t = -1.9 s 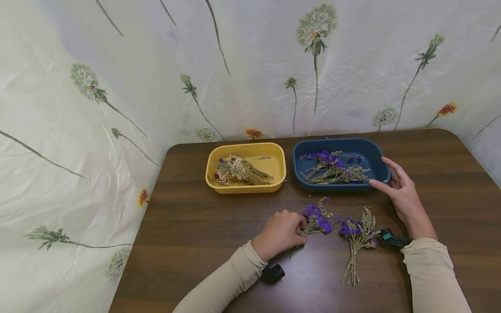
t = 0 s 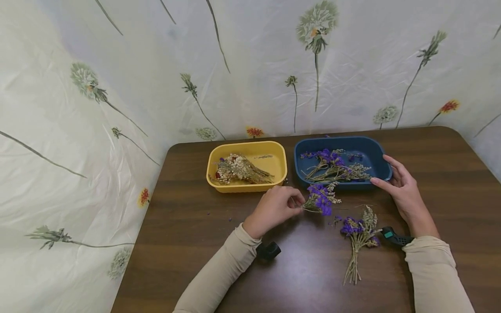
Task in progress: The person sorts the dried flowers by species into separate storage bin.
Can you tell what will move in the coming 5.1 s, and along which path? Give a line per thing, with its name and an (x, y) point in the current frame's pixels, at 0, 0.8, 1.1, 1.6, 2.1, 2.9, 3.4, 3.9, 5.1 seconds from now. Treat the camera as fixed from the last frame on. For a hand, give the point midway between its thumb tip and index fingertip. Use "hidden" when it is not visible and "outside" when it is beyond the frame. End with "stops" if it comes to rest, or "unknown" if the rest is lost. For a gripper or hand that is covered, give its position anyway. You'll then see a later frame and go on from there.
purple dried flower bunch: (319, 200) (332, 170) (336, 165) (346, 164) (354, 169) stops
purple dried flower bunch: (359, 236) (359, 236) (359, 236) (359, 236) (359, 236) (359, 236) (359, 236) (359, 236) (348, 231)
left hand: (311, 205) (322, 175) (326, 168) (338, 166) (342, 170) (344, 169) (351, 173) (364, 225) (338, 229)

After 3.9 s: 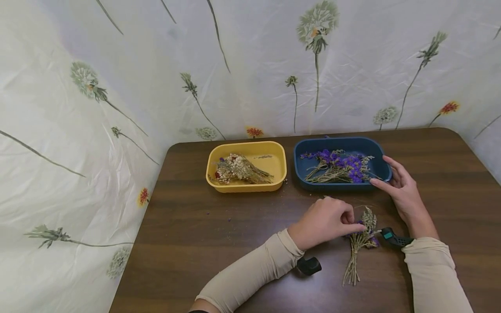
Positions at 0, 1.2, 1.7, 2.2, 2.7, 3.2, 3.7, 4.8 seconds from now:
purple dried flower bunch: (359, 237) (347, 232) (345, 229) (348, 230) (346, 217) (339, 182) (337, 164) (340, 160)
left hand: (364, 225) (338, 229) (332, 226) (336, 228) (334, 218) (328, 190) (327, 171) (335, 164)

